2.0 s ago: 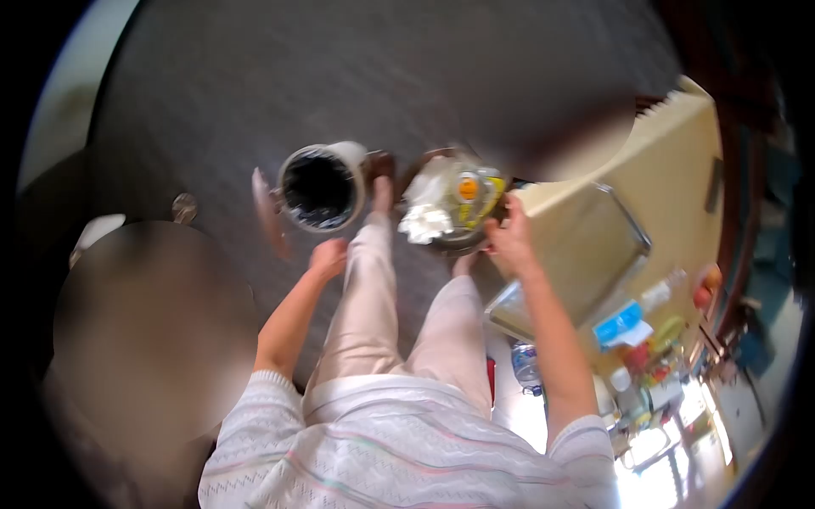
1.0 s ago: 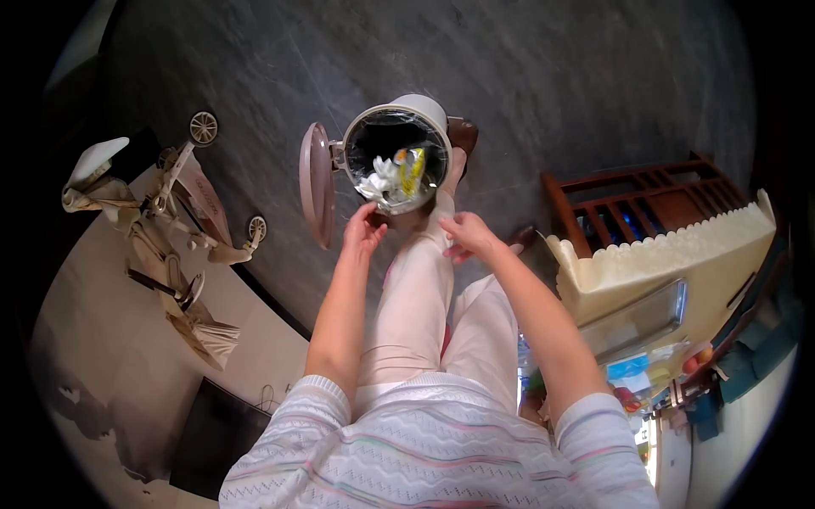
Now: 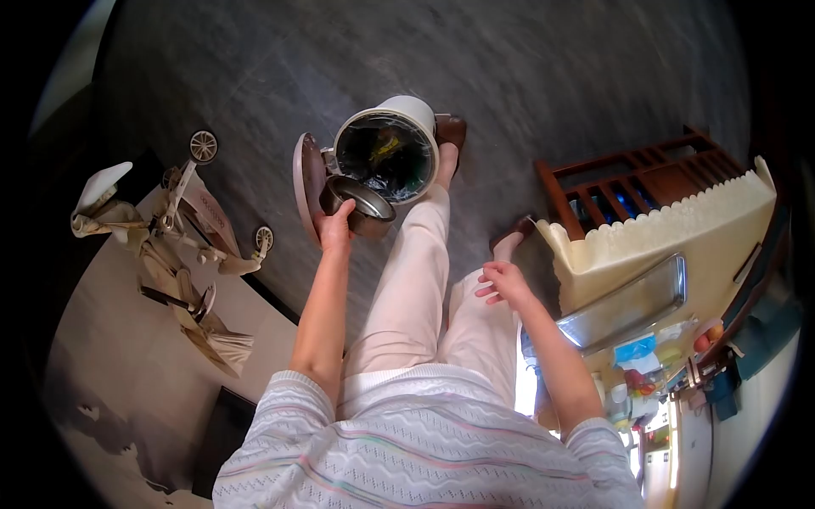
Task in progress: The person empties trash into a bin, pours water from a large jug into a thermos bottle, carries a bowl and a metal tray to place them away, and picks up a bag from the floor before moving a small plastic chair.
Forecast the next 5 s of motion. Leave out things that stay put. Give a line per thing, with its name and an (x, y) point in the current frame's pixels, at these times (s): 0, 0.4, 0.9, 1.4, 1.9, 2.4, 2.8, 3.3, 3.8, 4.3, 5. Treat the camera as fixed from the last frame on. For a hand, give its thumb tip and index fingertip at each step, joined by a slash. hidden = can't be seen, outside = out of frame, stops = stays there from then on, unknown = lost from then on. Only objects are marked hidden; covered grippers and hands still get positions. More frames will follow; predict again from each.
round metal ashtray: (358, 206) (406, 198) (576, 276) (718, 291) (720, 269) stops
pinkish-brown trash bin lid: (307, 186) (307, 186) (307, 186) (307, 186) (341, 158) (365, 159) (312, 191) stops
left hand: (355, 200)/(339, 202) (371, 210)/(367, 205) (528, 277)/(533, 244) (425, 219)/(421, 197) (388, 205)/(358, 178) (424, 191)/(392, 163) (448, 214)/(450, 188) (493, 146)/(492, 147) (497, 150)/(496, 150) (477, 154)/(479, 150) (402, 205)/(408, 198)
right hand: (486, 269)/(484, 266) (492, 262)/(489, 258) (575, 300)/(566, 288) (704, 308)/(696, 303) (708, 284)/(703, 281) (566, 342)/(568, 334) (509, 321)/(509, 316) (514, 321)/(514, 315) (520, 329)/(518, 324) (515, 321)/(514, 316) (513, 322)/(512, 318)

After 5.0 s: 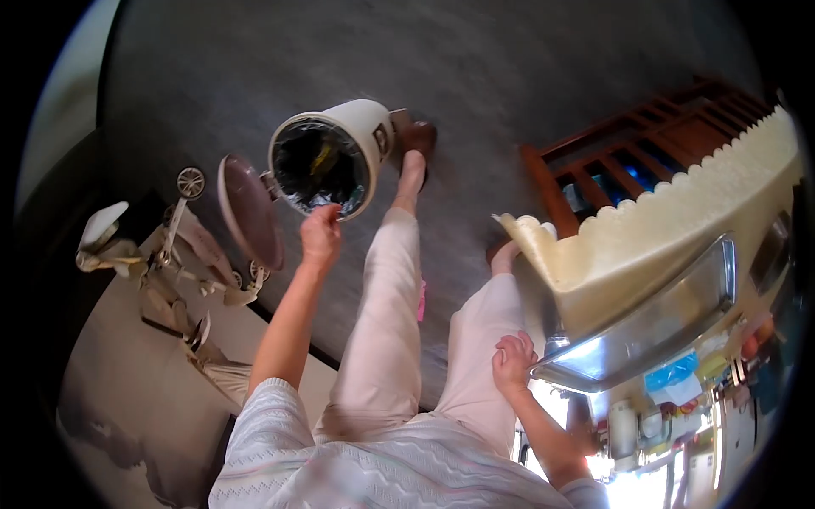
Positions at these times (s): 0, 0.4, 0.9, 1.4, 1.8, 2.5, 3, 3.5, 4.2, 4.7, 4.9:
pinkish-brown trash bin lid: (250, 213) (259, 209) (317, 167) (412, 74) (516, 80) (594, 159) (594, 159) (594, 159) hidden hidden hidden
left hand: (333, 219)/(337, 211) (309, 282)/(313, 284) (288, 177)/(278, 187) (383, 120)/(388, 121) (489, 139)/(476, 147) (639, 353)/(640, 344) (622, 414)/(622, 407) (628, 424)/(627, 420) (638, 469)/(643, 464) (640, 459)/(649, 448) (627, 465)/(638, 442)
right hand: (500, 354)/(499, 349) (501, 354)/(501, 350) (504, 358)/(503, 352) (503, 355)/(504, 352) (502, 355)/(505, 348) (548, 406)/(546, 399) (556, 433)/(554, 427) (561, 439)/(560, 434) (579, 454)/(580, 449) (606, 459)/(611, 446) (609, 457)/(617, 446)

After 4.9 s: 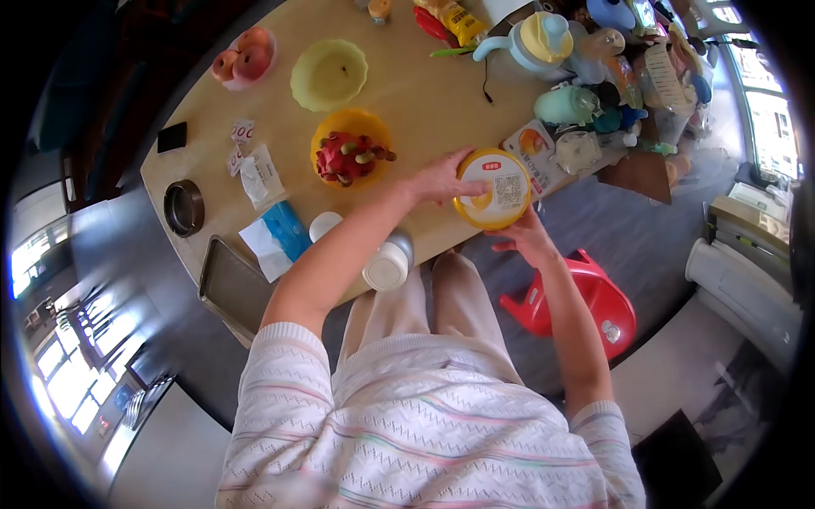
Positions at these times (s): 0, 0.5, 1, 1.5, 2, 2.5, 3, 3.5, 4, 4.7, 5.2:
baby bottle with white cap: (326, 228) (326, 228) (326, 228) (344, 284) (321, 252) stops
cream and silver thermos bottle: (392, 256) (392, 256) (392, 256) (392, 256) (392, 256) (392, 256) (387, 249) (392, 244) (392, 255) (397, 210) (399, 229)
white thermos cap: (385, 270) (385, 270) (385, 270) (385, 270) (385, 270) (385, 270) (385, 267) (391, 251) (389, 265) (375, 215) (370, 258)
left hand: (490, 191)/(473, 153) (378, 197)/(377, 178) (304, 245)/(287, 225) (360, 299)/(341, 270) (335, 235)/(332, 248) (343, 227)/(336, 245) (378, 290)/(362, 243) (394, 271)/(369, 221) (399, 277)/(368, 233) (415, 231)/(365, 200) (409, 254)/(366, 218)
right hand: (497, 227)/(508, 190) (470, 249)/(477, 227) (448, 258)/(447, 247) (454, 255)/(451, 249) (449, 256)/(447, 250) (444, 255)/(443, 246) (415, 275)/(408, 224) (402, 271)/(402, 215) (417, 287)/(395, 231) (368, 214)/(395, 180) (382, 258)/(367, 221)

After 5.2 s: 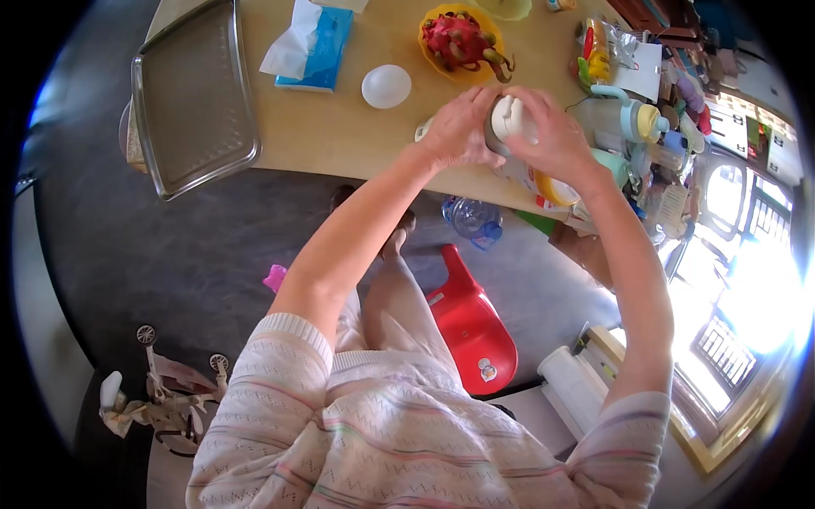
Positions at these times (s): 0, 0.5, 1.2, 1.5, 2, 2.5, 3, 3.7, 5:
cream and silver thermos bottle: (492, 130) (467, 146) (461, 153) (466, 154) (473, 152) (469, 148) stops
white thermos cap: (513, 120) (496, 153) (480, 162) (479, 154) (525, 147) (601, 178) (593, 194) hidden (590, 177)
left hand: (501, 155)/(505, 91) (486, 177)/(487, 115) (474, 181)/(475, 120) (474, 184)/(478, 122) (480, 182)/(481, 124) (480, 181)/(479, 123) (480, 182)/(487, 129) (379, 264)/(383, 254) (379, 260)/(381, 251)
right hand: (505, 133)/(517, 93) (484, 170)/(497, 117) (479, 175)/(477, 129) (487, 183)/(473, 140) (518, 168)/(533, 115) (593, 176)/(621, 174) (581, 184)/(612, 182) (478, 246)/(480, 240) (489, 236)/(500, 229)

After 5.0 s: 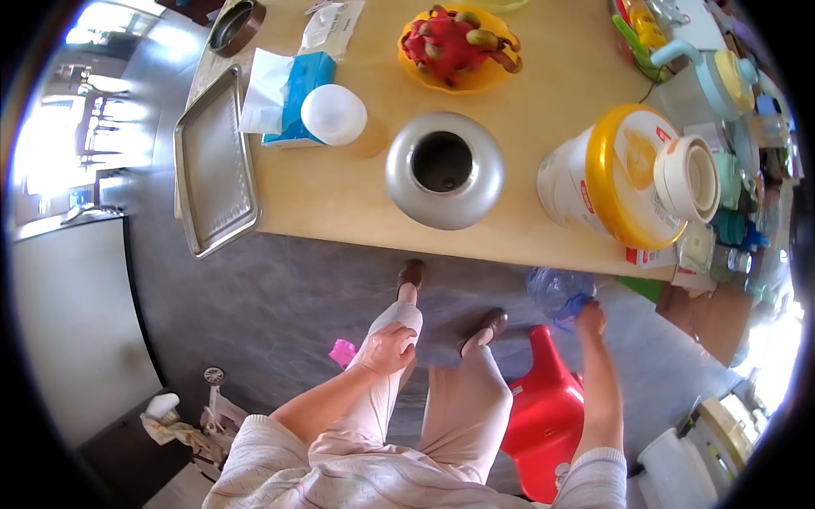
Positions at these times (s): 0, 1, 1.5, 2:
large clear blue water jug: (560, 294) (556, 291) (479, 360) (372, 448)
left hand: (410, 348)/(414, 336) (406, 345)/(410, 336) (407, 354)/(408, 351) (350, 329)/(375, 313)
right hand: (577, 313)/(591, 303) (547, 347)/(558, 326) (501, 459)/(510, 438) unknown

